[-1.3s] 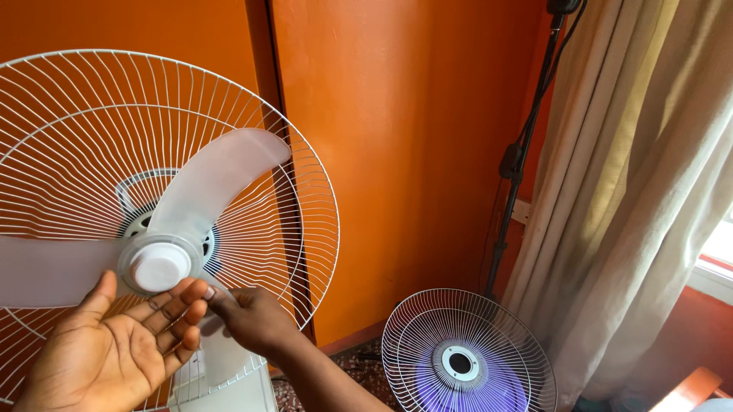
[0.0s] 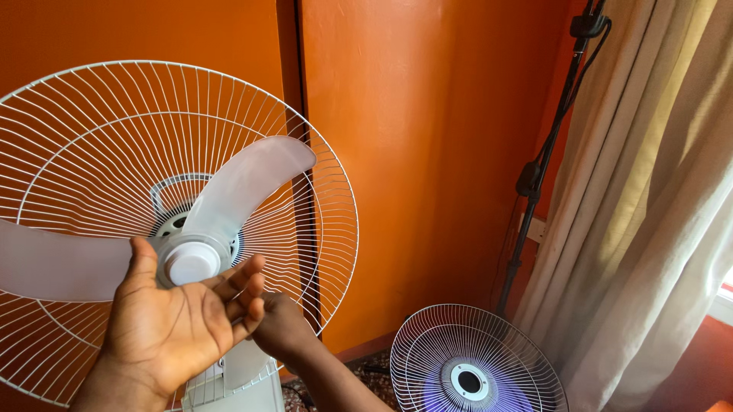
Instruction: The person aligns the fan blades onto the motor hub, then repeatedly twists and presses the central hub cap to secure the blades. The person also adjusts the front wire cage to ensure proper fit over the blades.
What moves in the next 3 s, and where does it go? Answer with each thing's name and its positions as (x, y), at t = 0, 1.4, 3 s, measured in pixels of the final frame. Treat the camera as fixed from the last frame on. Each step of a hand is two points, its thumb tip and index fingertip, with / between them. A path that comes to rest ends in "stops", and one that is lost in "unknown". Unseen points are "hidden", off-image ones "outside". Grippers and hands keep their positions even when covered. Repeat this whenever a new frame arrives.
translucent three-blade fan propeller: (199, 243) (209, 263) (204, 267)
white round hub cap: (191, 264) (204, 281) (206, 284)
left hand: (130, 244)/(249, 267) (206, 313)/(180, 271) (11, 410)/outside
right hand: (244, 314)/(241, 323) (243, 294)/(254, 311) (273, 344)/(274, 328)

